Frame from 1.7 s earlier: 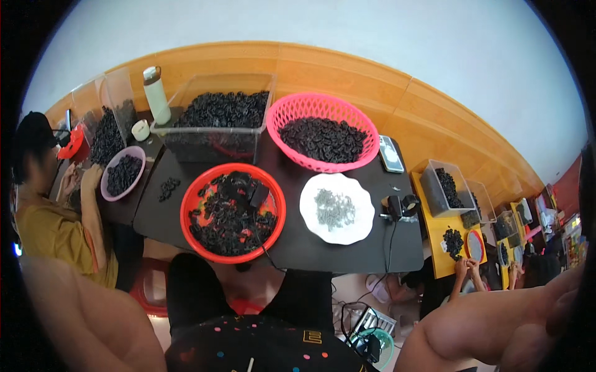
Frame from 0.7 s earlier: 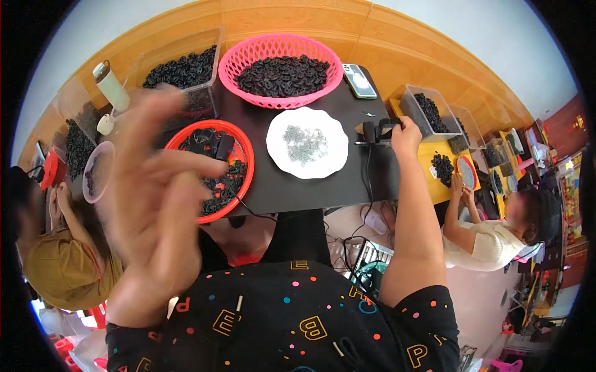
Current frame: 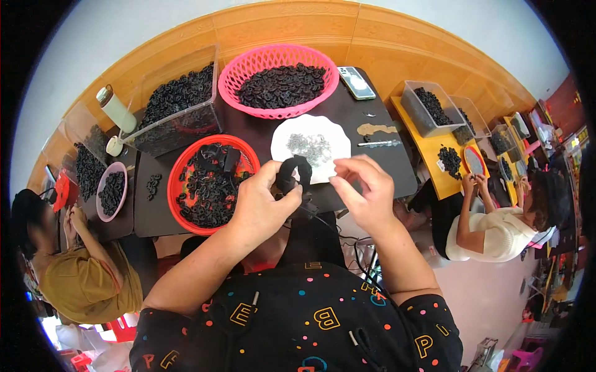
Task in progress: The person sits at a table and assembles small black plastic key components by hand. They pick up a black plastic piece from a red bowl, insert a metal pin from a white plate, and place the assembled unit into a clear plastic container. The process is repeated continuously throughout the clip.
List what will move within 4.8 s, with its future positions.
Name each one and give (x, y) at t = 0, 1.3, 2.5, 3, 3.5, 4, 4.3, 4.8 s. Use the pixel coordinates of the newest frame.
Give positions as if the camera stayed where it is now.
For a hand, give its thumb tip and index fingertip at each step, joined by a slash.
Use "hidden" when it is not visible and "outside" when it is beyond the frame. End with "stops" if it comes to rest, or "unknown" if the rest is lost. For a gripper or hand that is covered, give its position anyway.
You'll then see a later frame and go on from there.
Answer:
left hand: (300, 189)/(294, 175) (348, 259)/(368, 243) (217, 145)/(221, 161) (261, 217)/(263, 178) (257, 198)/(239, 158) (179, 144)/(202, 128) (139, 219)/(142, 206) (186, 211)/(172, 197)
right hand: (338, 178)/(336, 165) (320, 132)/(347, 96) (324, 208)/(316, 204) (270, 209)/(271, 169) (261, 237)/(255, 214) (243, 270)/(217, 258) (323, 207)/(316, 204) (259, 221)/(249, 204)

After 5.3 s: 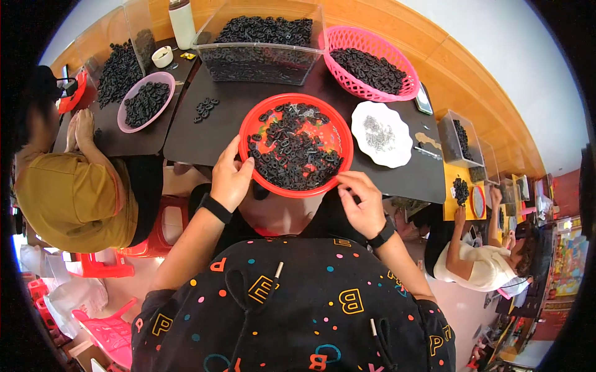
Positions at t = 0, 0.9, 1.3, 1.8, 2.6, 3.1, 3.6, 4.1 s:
clear plastic bin of black parts: (263, 45) (266, 43) (264, 42) (258, 36) (256, 38) (260, 36) (259, 35) (256, 33)
left hand: (250, 160)/(237, 137) (224, 36)/(215, 49) (233, 43)/(237, 48) (236, 68)/(240, 70) (241, 91)/(248, 87) (247, 97)/(249, 91) (245, 95)/(241, 93) (243, 88)/(248, 83)
right hand: (345, 191)/(341, 179) (361, 176)/(359, 167) (348, 166)/(344, 159) (352, 170)/(347, 160) (279, 27)/(300, 14) (241, 44)/(255, 27) (213, 52)/(210, 31) (253, 74)/(249, 57)

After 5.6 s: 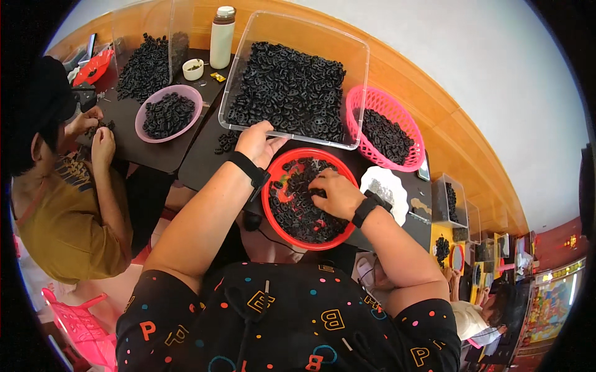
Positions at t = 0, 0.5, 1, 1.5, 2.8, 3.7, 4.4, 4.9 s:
handful of black plastic parts: hidden hidden (255, 106) (252, 112) (344, 127) hidden hidden hidden
left hand: (271, 123)/(273, 125) (274, 130)/(279, 127) (279, 127)/(284, 124) (277, 128)/(283, 122) (272, 116)/(273, 118) (274, 124)/(279, 122) (279, 126)/(286, 119) (277, 126)/(283, 119)
right hand: (317, 199)/(312, 186) (298, 129)/(318, 106) (246, 122)/(262, 85) (250, 127)/(245, 108) (332, 140)/(333, 131) (308, 126)/(329, 106) (249, 116)/(261, 83) (264, 117)/(260, 103)

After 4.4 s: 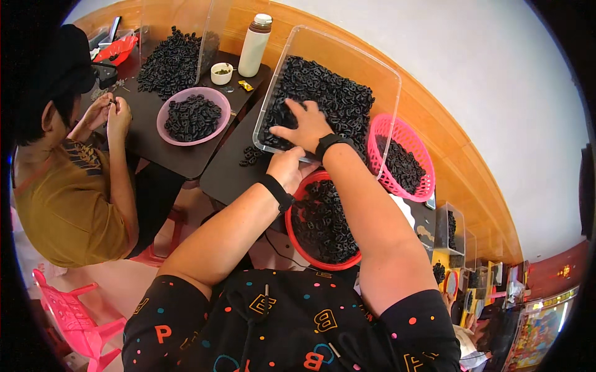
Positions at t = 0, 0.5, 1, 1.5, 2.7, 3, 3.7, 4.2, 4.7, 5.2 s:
clear plastic bin of black parts: (325, 102) (326, 101) (325, 105) (324, 114) (319, 124) stops
handful of black plastic parts: (285, 121) (290, 125) (364, 118) (342, 214) hidden hidden hidden hidden hidden hidden
left hand: (305, 147)/(313, 141) (303, 147)/(310, 140) (301, 137)/(302, 138) (301, 112)/(296, 115) (265, 193)/(263, 179) (267, 183)/(267, 172) (254, 187)/(257, 176) (381, 273)/(384, 247) (371, 178)/(388, 182) (383, 183)/(391, 184)
right hand: (276, 133)/(290, 100) (290, 135)/(287, 120) (355, 116)/(355, 109) (338, 221)/(340, 208) (377, 266)/(375, 263) (396, 264)/(393, 258) (416, 237)/(411, 230) (417, 215)/(411, 207) (394, 253)/(394, 243) (345, 267)/(332, 251)

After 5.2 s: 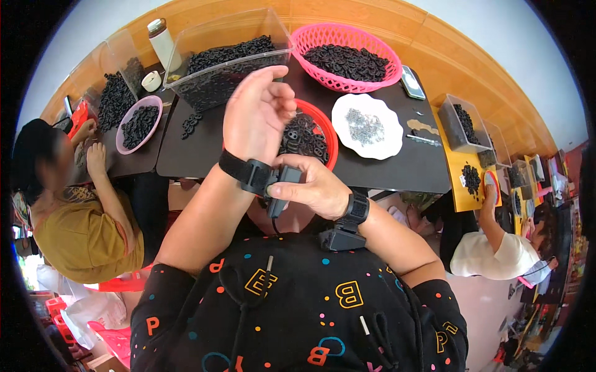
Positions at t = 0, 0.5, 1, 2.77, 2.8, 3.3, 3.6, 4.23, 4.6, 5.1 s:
red plastic bowl: (291, 144) (291, 144) (280, 150) (280, 156) stops
small black plastic piece: hidden hidden hidden (281, 168) (281, 168) (276, 156) (288, 162) (293, 173) stops
small metal pin: hidden hidden hidden hidden hidden (313, 160) (313, 160) (302, 173) stops
left hand: (268, 75)/(286, 72) (221, 149)/(229, 138) (234, 168)/(224, 143) (282, 174)/(283, 165) (279, 172)/(279, 164) (275, 158)/(278, 154) (290, 167)/(292, 158) (298, 175)/(298, 175) stops
right hand: (271, 187)/(264, 176) (345, 161)/(345, 150) (331, 157)/(331, 151) (313, 170)/(310, 165) (313, 169)/(311, 165) (317, 166)/(316, 160) (320, 164)/(317, 157) (306, 177)/(305, 168) (307, 177)/(308, 174) (306, 178)/(310, 178)

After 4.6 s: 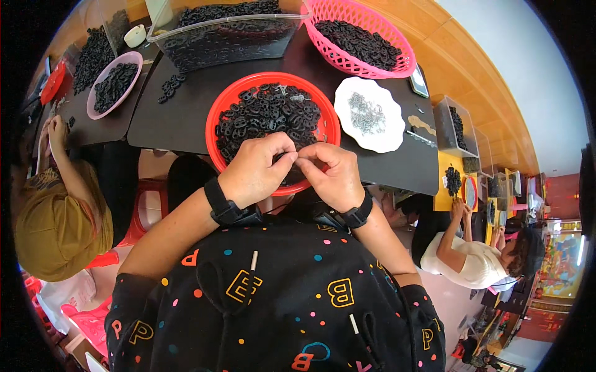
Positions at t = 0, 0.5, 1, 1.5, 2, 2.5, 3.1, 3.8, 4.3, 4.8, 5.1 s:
small black plastic piece: (287, 154) (289, 155) (290, 155) (288, 149) (283, 147) (259, 125) (283, 151) (274, 165) (283, 159) (292, 154) (291, 151)
small metal pin: (298, 156) (300, 158) (301, 154) (297, 149) (297, 152) (319, 140) (304, 151) (290, 186) (309, 152) (296, 152) (296, 150)
left hand: (291, 155)/(289, 158) (293, 156)/(293, 158) (293, 157)/(291, 159) (292, 151)/(290, 156) (289, 148)/(290, 153) (255, 124)/(259, 124) (283, 157)/(287, 151) (269, 171)/(271, 158) (267, 160)/(267, 153) (290, 158)/(289, 157) (291, 153)/(294, 152)
right hand: (303, 161)/(304, 158) (302, 162)/(305, 163) (304, 157)/(304, 155) (301, 156)/(300, 152) (301, 155)/(303, 154) (323, 144)/(323, 138) (310, 157)/(309, 152) (302, 188)/(302, 186) (317, 156)/(316, 152) (303, 153)/(302, 151) (302, 155)/(300, 152)

